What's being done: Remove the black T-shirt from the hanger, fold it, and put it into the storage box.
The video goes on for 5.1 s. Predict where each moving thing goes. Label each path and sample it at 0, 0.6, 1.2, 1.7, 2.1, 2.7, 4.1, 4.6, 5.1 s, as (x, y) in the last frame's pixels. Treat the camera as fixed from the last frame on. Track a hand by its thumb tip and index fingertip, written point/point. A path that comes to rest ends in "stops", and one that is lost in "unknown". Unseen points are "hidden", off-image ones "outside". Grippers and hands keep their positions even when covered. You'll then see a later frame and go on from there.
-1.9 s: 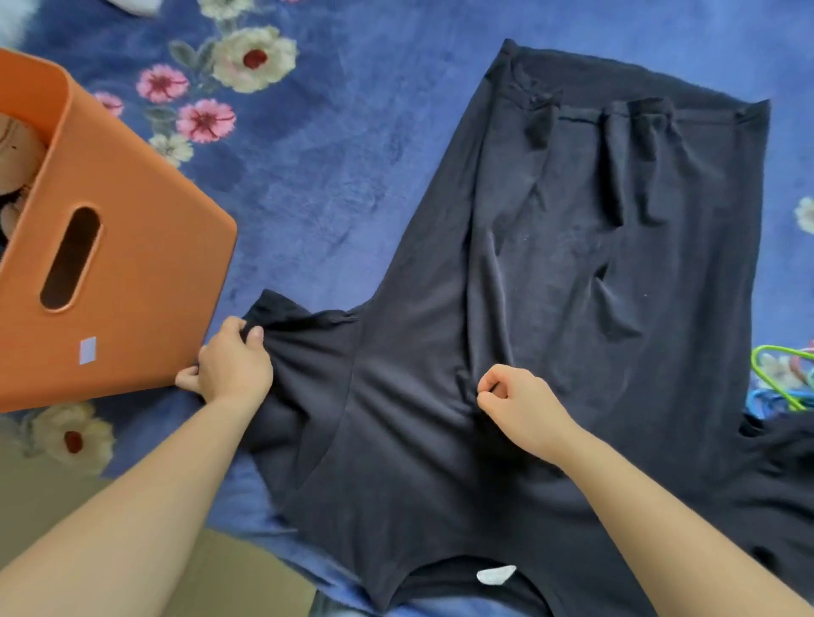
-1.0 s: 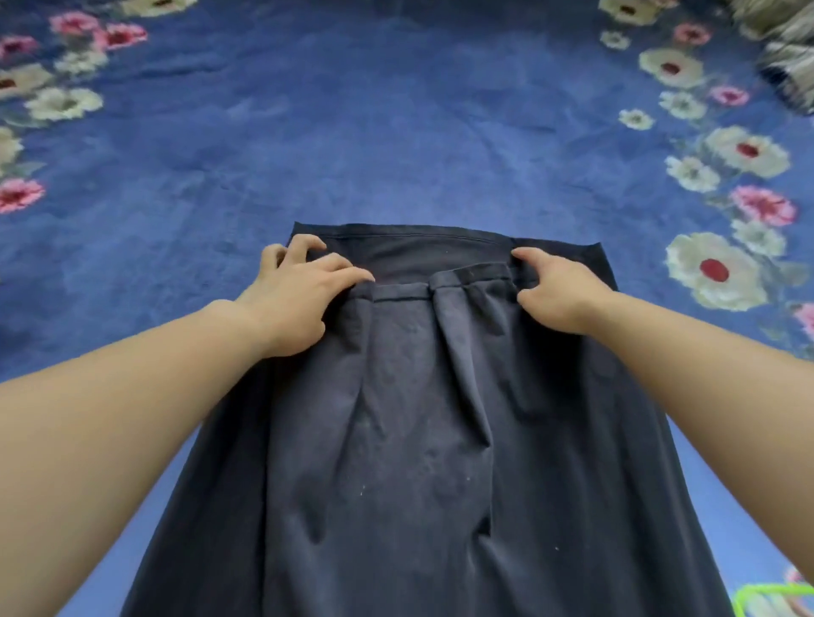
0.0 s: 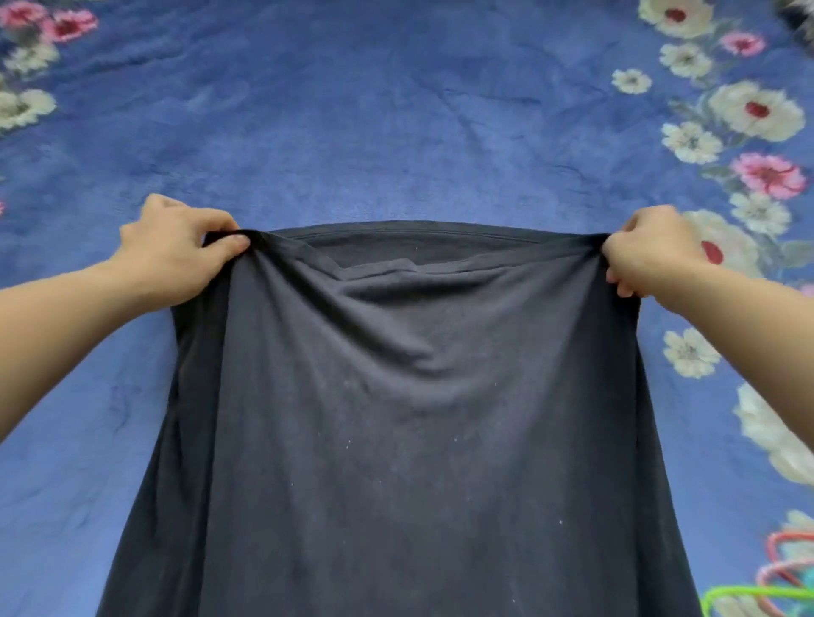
plain black T-shirt: (413, 496) (400, 497) (397, 484) (401, 507) (368, 570) outside outside outside outside
left hand: (249, 229)/(243, 237) (198, 231)/(156, 255) (251, 250)/(213, 208) (313, 361)/(278, 314) outside/(206, 583) outside outside outside outside
right hand: (627, 254)/(611, 268) (625, 248)/(661, 240) (583, 245)/(641, 205) (537, 356)/(576, 310) outside/(629, 586) outside outside outside outside

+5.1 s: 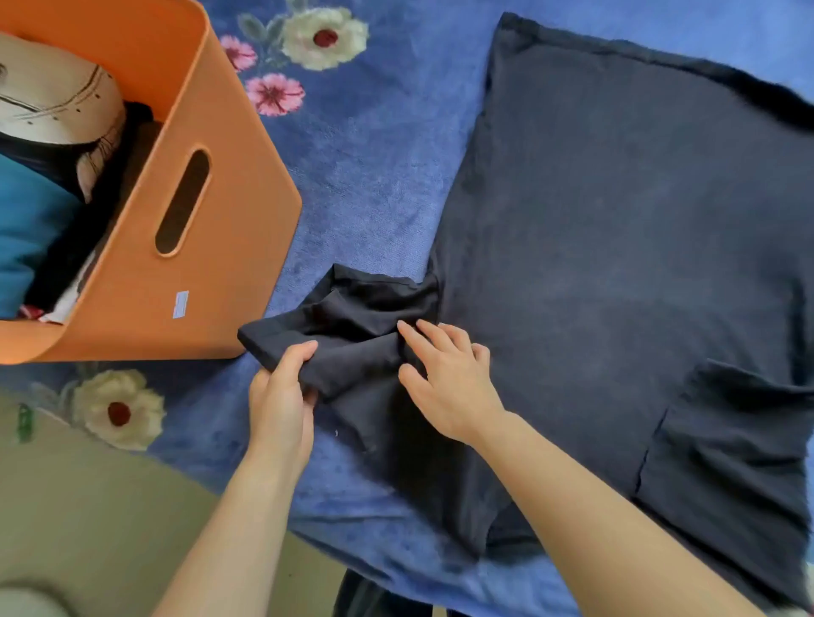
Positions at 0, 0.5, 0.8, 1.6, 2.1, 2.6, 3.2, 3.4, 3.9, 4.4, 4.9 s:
plain black T-shirt: (617, 299) (629, 287) (632, 295) (623, 301) (610, 502) (601, 423) (567, 387) (571, 371) (578, 371) (596, 364) (623, 371)
left hand: (317, 342)/(321, 328) (456, 488)/(476, 442) (399, 497)/(452, 426) (487, 443)/(463, 446) outside (507, 293)/(484, 300) (521, 202)/(517, 214) (540, 155)/(532, 161) (460, 212)/(439, 235) (443, 233)/(418, 239) (407, 357)/(392, 401)
right hand: (406, 357)/(399, 320) (499, 340)/(489, 342) (565, 369)/(559, 352) (745, 536)/(698, 487) outside outside (786, 316)/(781, 320) outside outside outside (798, 531)/(790, 536)

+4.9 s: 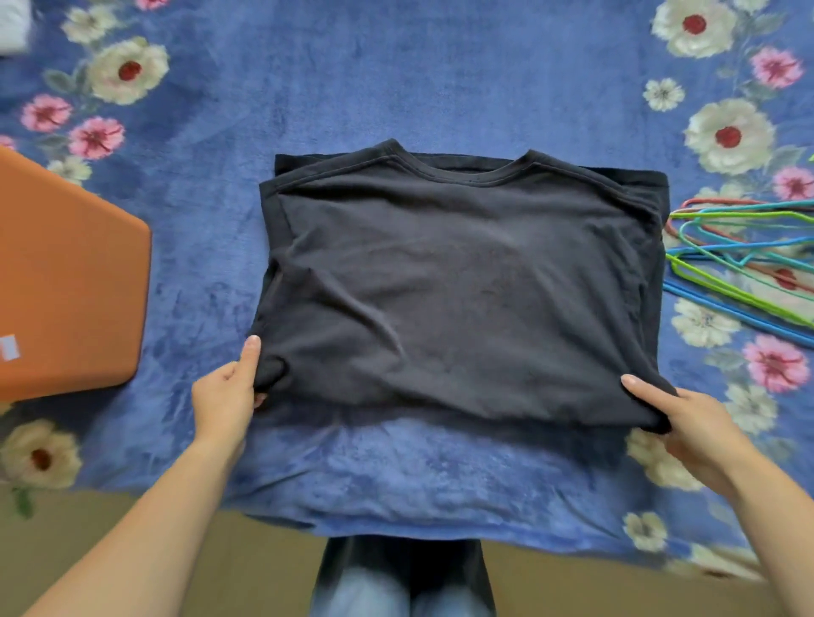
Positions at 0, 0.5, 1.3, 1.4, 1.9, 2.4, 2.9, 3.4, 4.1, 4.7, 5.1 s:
plain black T-shirt: (464, 293) (446, 381) (444, 376) (443, 371) (415, 363) (383, 368) (322, 374) (324, 361) (324, 407) (327, 309) (337, 301)
left hand: (258, 337)/(259, 378) (217, 418)/(227, 450) (313, 296)/(281, 267) (394, 340)/(376, 300) (586, 525)/(585, 457) (460, 474)/(480, 452) (250, 501)/(269, 445) (246, 452)/(240, 456) (253, 451)/(255, 390) (231, 273)/(239, 323) (250, 301)/(262, 325)
right hand: (622, 382)/(623, 388) (626, 488)/(635, 486) (630, 315)/(658, 330) (623, 317)/(642, 337) (616, 330)/(630, 348) (535, 275)/(549, 259) (316, 317)/(328, 285) (393, 350)/(408, 333) (420, 476)/(431, 420) (443, 303)/(440, 317) (448, 287)/(450, 314)

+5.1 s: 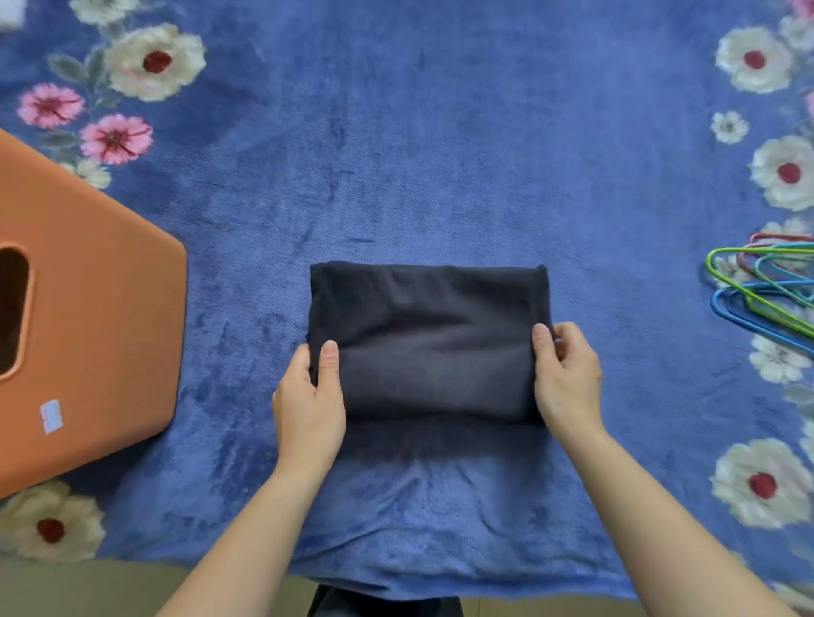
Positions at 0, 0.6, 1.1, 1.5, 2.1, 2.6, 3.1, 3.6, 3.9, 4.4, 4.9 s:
plain black T-shirt: (430, 341) (438, 366) (309, 426) hidden outside outside outside outside outside stops
left hand: (329, 341)/(334, 366) (387, 377)/(382, 381) (80, 512)/(205, 424) unknown
right hand: (541, 324)/(542, 352) (519, 384)/(513, 381) outside/(619, 320) unknown

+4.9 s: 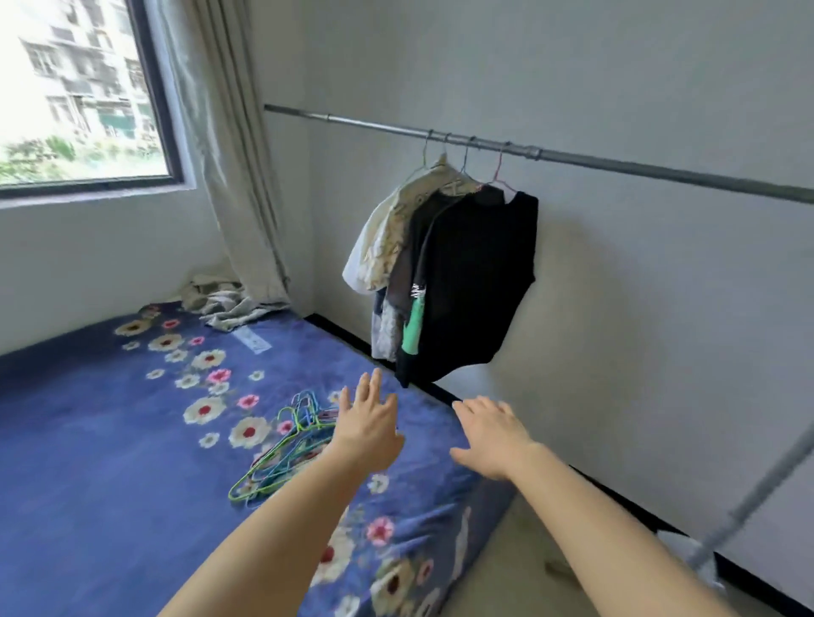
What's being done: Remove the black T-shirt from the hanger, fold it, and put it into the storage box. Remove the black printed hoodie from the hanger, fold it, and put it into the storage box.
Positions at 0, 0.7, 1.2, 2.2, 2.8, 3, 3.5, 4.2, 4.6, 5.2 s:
black printed hoodie: (473, 280) (473, 280) (456, 290) (421, 300) (344, 329) (271, 387) (180, 453) (187, 554) (201, 581) (159, 615)
pink wire hanger: (496, 179) (496, 179) (496, 179) (479, 169) (365, 157) (279, 205) (203, 244) (315, 355) (334, 406) (337, 419)
left hand: (400, 427)/(393, 391) (492, 225)/(485, 206) (490, 193)/(479, 182) (475, 177)/(471, 190) (347, 181)/(352, 185) (219, 245)/(218, 253) outside (152, 381)/(150, 403) (195, 378)/(186, 405) (142, 376)/(144, 408)
right hand: (448, 446)/(454, 400) (527, 236)/(531, 212) (534, 159)/(534, 141) (510, 165)/(508, 152) (377, 141)/(388, 160) (285, 186)/(304, 206) (236, 241)/(244, 248) (291, 322)/(289, 333) (333, 370)/(336, 375) (247, 455)/(247, 453)

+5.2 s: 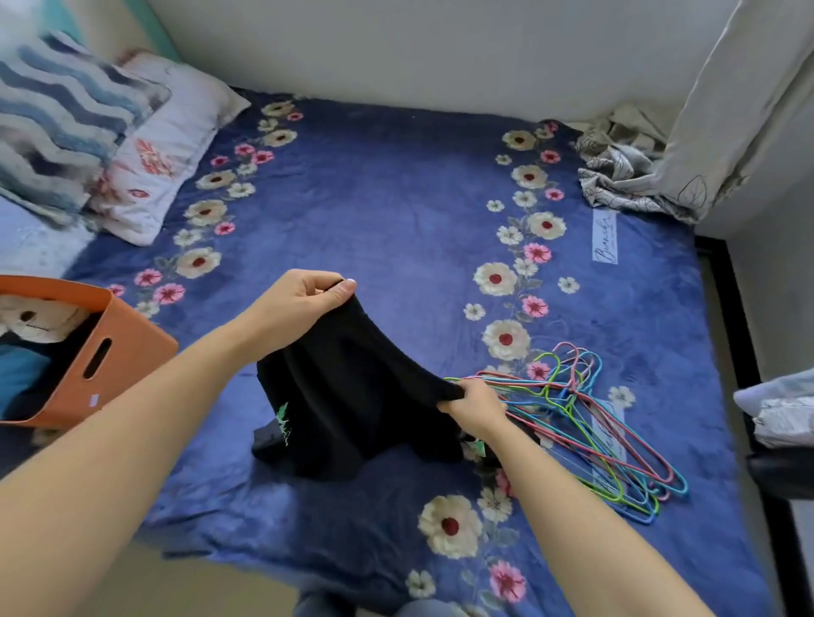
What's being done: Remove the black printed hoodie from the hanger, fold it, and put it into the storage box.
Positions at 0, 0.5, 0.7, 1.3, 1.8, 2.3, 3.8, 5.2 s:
black printed hoodie: (350, 394) (235, 335) (156, 281) (261, 157) (263, 218) (317, 356) (316, 384) (309, 370)
left hand: (362, 281)/(341, 319) (100, 276)/(99, 256) (45, 169)/(33, 149) (140, 30)/(154, 23) (153, 228)/(160, 208) (184, 475)/(216, 432) (386, 433)/(392, 406) (384, 362)/(405, 352)
right hand: (436, 406)/(441, 401) (358, 234)/(364, 246) (255, 231)/(330, 221) (423, 44)/(396, 30) (406, 282)/(404, 259) (362, 503)/(374, 461) (461, 419)/(462, 419) (381, 496)/(385, 440)

